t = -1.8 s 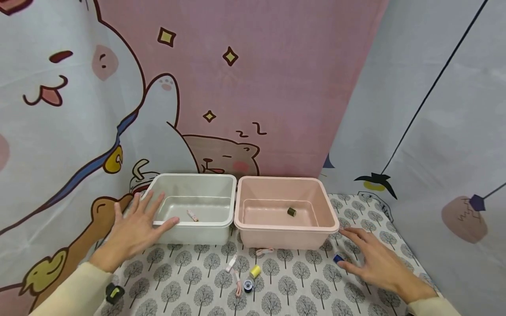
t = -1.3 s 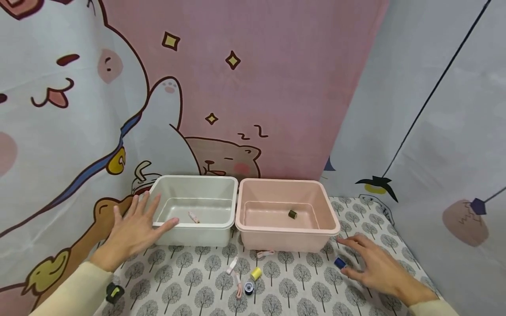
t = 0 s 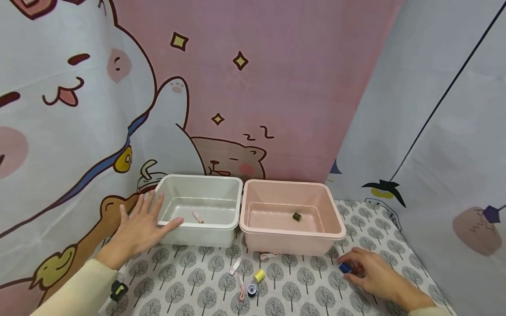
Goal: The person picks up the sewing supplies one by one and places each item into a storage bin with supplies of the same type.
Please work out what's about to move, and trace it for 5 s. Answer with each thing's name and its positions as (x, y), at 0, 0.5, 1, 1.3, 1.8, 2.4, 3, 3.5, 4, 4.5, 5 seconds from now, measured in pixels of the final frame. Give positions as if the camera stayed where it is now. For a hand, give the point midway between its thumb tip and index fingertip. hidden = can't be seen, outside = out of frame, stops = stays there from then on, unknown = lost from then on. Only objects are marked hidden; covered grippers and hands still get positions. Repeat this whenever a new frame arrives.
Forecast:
blue thread spool: (345, 268) (346, 267) (349, 260) (351, 255) (355, 243) (354, 224) (338, 209) (321, 200) (307, 190) (298, 186) (293, 184)
right hand: (345, 272) (346, 271) (351, 264) (353, 259) (356, 247) (357, 228) (340, 212) (325, 201) (312, 192) (302, 189) (294, 189)

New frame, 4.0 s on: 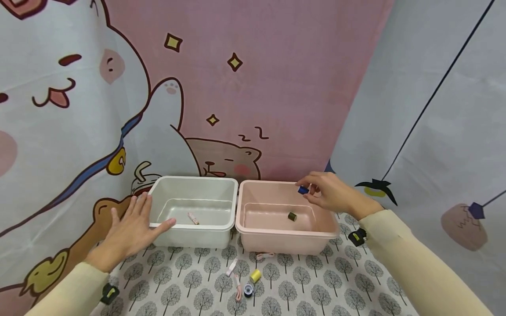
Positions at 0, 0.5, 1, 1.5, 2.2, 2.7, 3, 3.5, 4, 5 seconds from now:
blue thread spool: (304, 190) (293, 187) (286, 187) (278, 217) stops
right hand: (307, 192) (297, 189) (289, 189) (287, 188) (288, 188) (291, 191) (293, 195) (293, 210) (286, 229) (270, 265)

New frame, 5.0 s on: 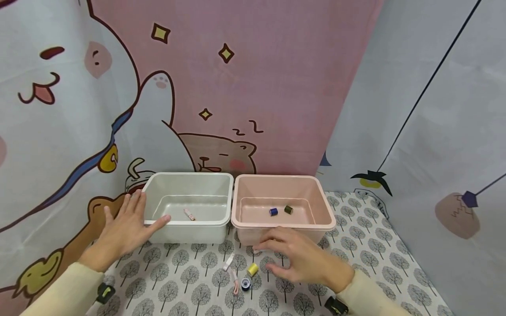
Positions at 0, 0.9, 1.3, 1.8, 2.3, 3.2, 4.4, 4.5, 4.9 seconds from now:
black thread spool: (245, 284) (245, 284) (245, 284) (245, 283) (245, 283) (245, 272) (252, 241) (253, 236) (257, 221)
right hand: (265, 260) (253, 281) (250, 285) (249, 287) (249, 285) (249, 274) (256, 242) (257, 238) (262, 223)

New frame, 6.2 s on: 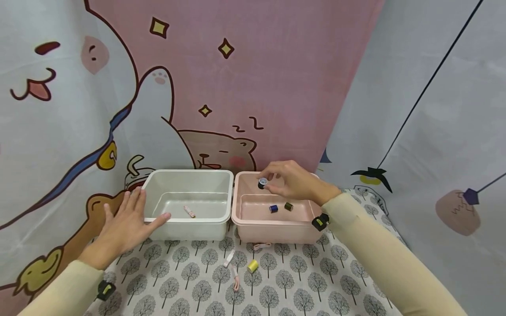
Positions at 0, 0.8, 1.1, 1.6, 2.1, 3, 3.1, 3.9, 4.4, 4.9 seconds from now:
black thread spool: (263, 183) (263, 177) (264, 177) (262, 205) stops
right hand: (267, 184) (268, 178) (268, 177) (269, 177) (271, 180) (270, 207) (270, 210) (261, 246) (253, 265) (244, 277)

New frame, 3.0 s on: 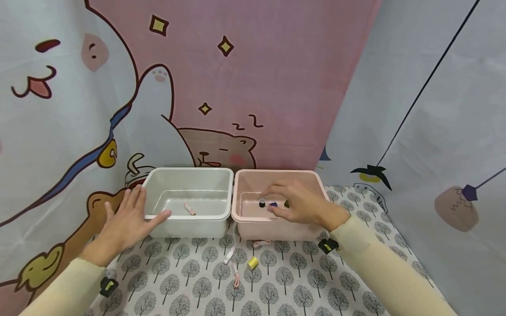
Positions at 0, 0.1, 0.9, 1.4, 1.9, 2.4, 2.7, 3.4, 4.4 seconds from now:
right hand: (270, 204) (269, 208) (261, 243) (253, 262) (244, 274) (239, 279) stops

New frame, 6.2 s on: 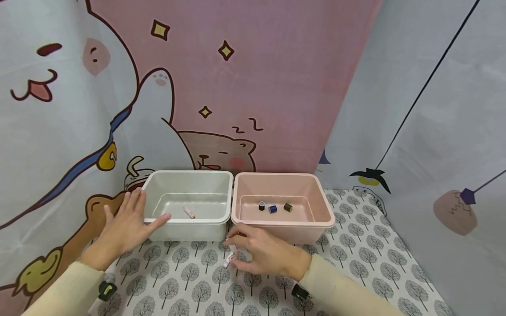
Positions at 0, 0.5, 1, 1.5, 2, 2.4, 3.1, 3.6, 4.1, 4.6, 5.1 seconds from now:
folded pink ribbon: (233, 253) (228, 231) (225, 212) (224, 200) (220, 189) (217, 181) (214, 176) (206, 209) stops
right hand: (233, 255) (227, 232) (224, 214) (224, 201) (219, 191) (215, 183) (212, 178) (213, 180) (213, 183) (216, 191) (221, 201)

